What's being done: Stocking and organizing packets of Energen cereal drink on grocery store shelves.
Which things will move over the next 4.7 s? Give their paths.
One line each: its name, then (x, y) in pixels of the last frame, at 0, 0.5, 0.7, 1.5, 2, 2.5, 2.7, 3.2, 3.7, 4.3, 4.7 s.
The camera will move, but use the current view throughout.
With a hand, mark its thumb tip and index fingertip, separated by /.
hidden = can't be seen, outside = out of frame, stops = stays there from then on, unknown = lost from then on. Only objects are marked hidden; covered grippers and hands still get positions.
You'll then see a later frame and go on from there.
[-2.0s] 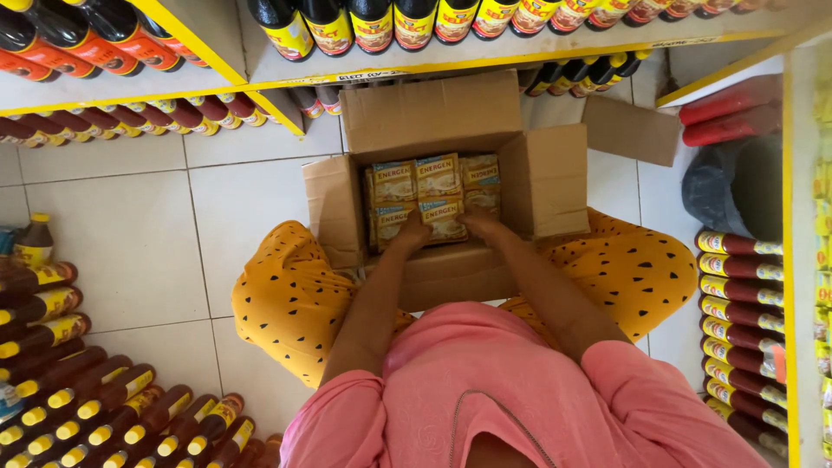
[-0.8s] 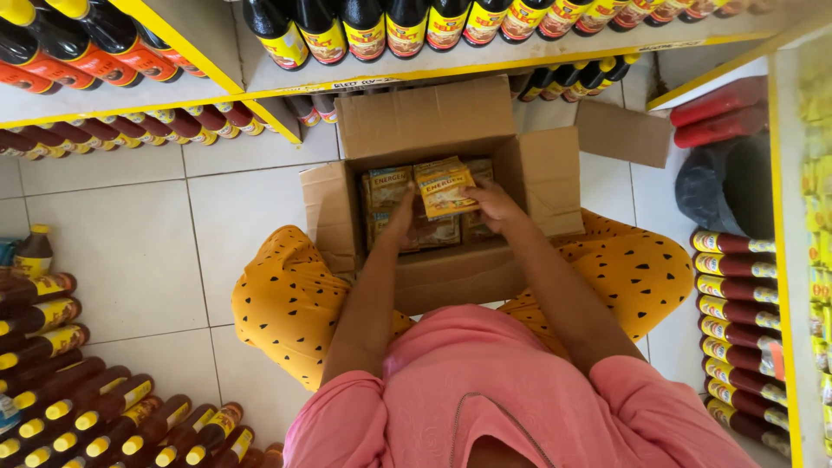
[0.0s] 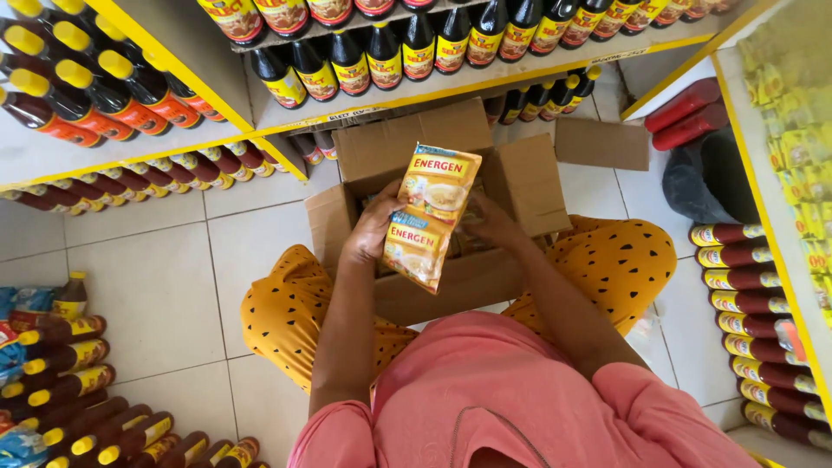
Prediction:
yellow Energen sachet strip: (430, 216) (414, 218) (421, 214) (377, 185) (352, 197) (383, 204) (402, 197) (427, 191) (423, 202) (449, 192) (495, 149)
left hand: (404, 201)/(419, 184) (385, 211)/(399, 185) (400, 199)/(404, 188) (350, 184)/(351, 177) (311, 195)/(308, 167) (313, 198)/(311, 157) (332, 193)/(329, 159) (394, 185)/(380, 158) (391, 176)/(405, 173) (425, 185)/(416, 161) (453, 231)/(427, 162)
right hand: (460, 229)/(459, 193) (463, 198)/(459, 194) (462, 185)/(452, 182) (461, 189)/(448, 180) (451, 233)/(445, 218) (486, 172)/(478, 172) (485, 162)/(473, 159) (464, 176)/(451, 168) (461, 182)/(435, 174) (465, 202)/(466, 177) (518, 160)/(504, 145)

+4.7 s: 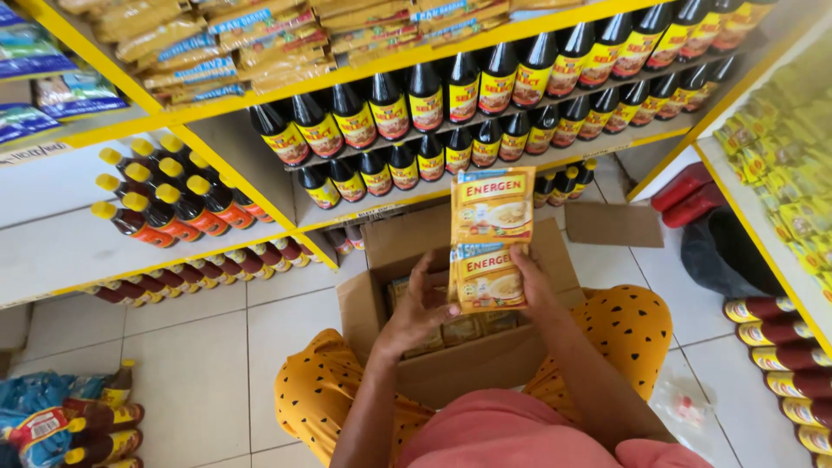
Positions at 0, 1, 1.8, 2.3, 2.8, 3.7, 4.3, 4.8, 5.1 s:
yellow Energen sachet strip: (491, 241) outside outside outside hidden hidden hidden hidden hidden
yellow Energen sachet strip: (417, 323) (417, 323) (417, 323) (417, 323) (417, 323) (417, 323) (391, 282) (390, 279) (388, 270)
left hand: (459, 311)/(434, 254) (460, 94)/(491, 14) outside outside (433, 64)/(448, 35) (417, 347)/(407, 339) (427, 351)/(419, 342) (421, 335)/(419, 333) (427, 322)/(422, 314)
right hand: (512, 248)/(500, 237) outside outside outside (509, 63)/(514, 20) (448, 348)/(445, 342) (440, 349)/(444, 347) (446, 340)/(443, 333) (445, 326)/(441, 327)

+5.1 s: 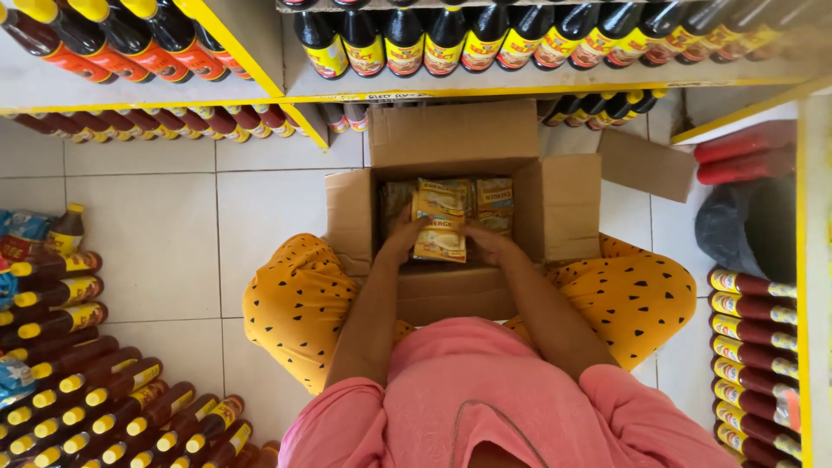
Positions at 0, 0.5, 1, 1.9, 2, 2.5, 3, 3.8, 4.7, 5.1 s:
yellow Energen sachet strip: (439, 222) (499, 299) (537, 303) (546, 308) (529, 313) (486, 313) (484, 334) (506, 305) (500, 315) (508, 303)
left hand: (432, 218)/(429, 206) (472, 247)/(473, 214) (443, 220)/(427, 191) (433, 191)/(432, 189) (425, 184)/(427, 181) (428, 185)/(425, 174) (436, 199)/(434, 173) (450, 192)/(450, 171) (464, 219)/(475, 206) (472, 221)/(488, 194)
right hand: (451, 229)/(445, 227) (513, 184)/(492, 192) (571, 186)/(571, 176) (664, 214)/(649, 191) (641, 229)/(633, 206) (554, 233)/(552, 220) (539, 233)/(538, 225) (545, 223)/(543, 215) (526, 216)/(526, 211) (536, 209)/(535, 203)

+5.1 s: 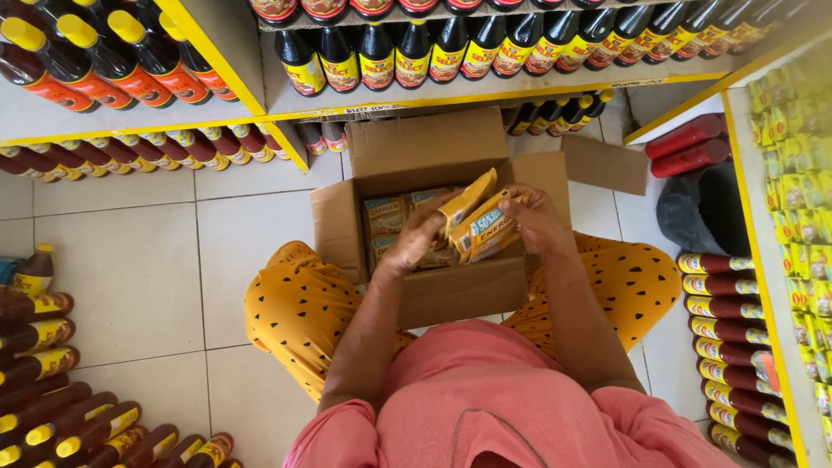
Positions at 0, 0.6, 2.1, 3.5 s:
yellow Energen sachet strip: (477, 220) (474, 212) (441, 210) (582, 154)
left hand: (447, 217)/(460, 194) (479, 236)/(461, 190) (426, 205)/(414, 184) (547, 198)/(529, 127)
right hand: (504, 201)/(503, 197) (496, 198)/(496, 196) (471, 226)/(473, 196) (614, 184)/(597, 140)

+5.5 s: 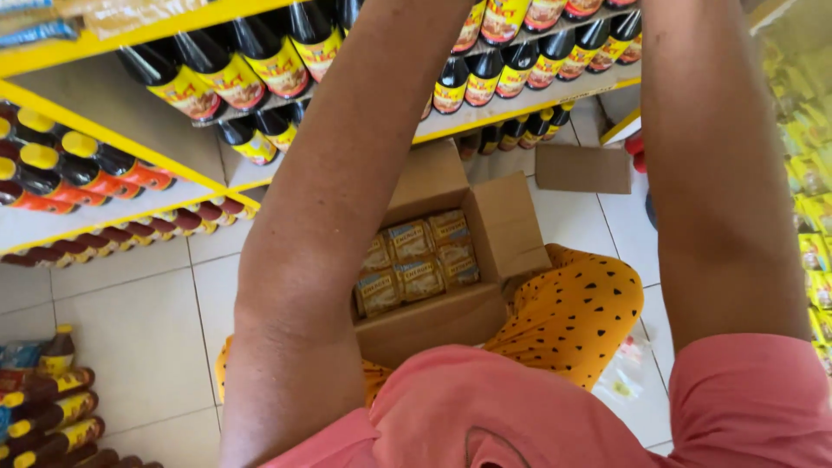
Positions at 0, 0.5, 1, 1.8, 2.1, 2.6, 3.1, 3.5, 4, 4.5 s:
yellow Energen sachet strip: (455, 247) (455, 247) (455, 247) (455, 247) (421, 256) (384, 262) (381, 268) (379, 276) (382, 299) (386, 292)
right hand: outside (475, 183)/(472, 177) (442, 236)/(440, 240) (440, 277)/(434, 277) (430, 274)/(428, 280) (432, 260)/(431, 263) (409, 245)/(401, 236) (411, 259)/(404, 240) (418, 260)/(409, 238) (421, 248)/(412, 241)

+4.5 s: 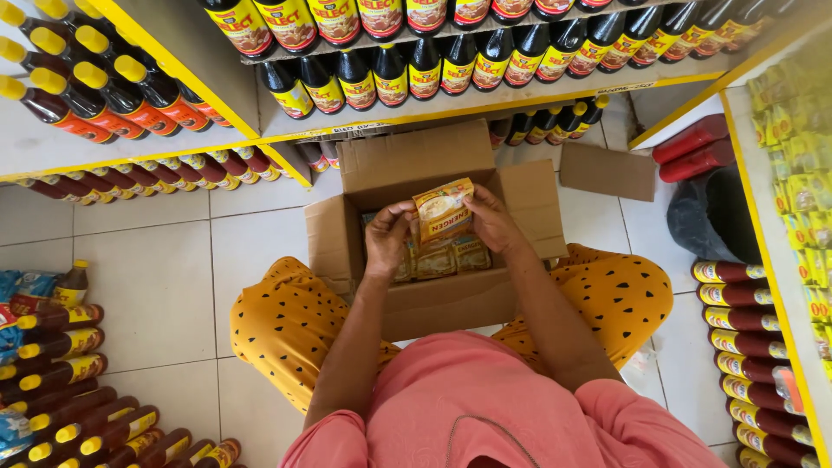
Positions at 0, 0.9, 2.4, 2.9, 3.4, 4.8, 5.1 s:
yellow Energen sachet strip: (443, 213) (460, 216) (488, 215) (461, 216) (457, 227) (451, 222) (466, 214)
left hand: (409, 214)/(412, 207) (390, 209)/(391, 201) (456, 234)/(462, 228) (430, 225)/(434, 220) (425, 223)/(452, 225) (438, 225)/(435, 214) (434, 211)/(411, 178)
right hand: (466, 198)/(457, 190) (512, 176)/(495, 175) (523, 176)/(502, 173) (495, 181)/(483, 170) (481, 193)/(479, 188) (474, 210)/(465, 195) (486, 204)/(476, 185)

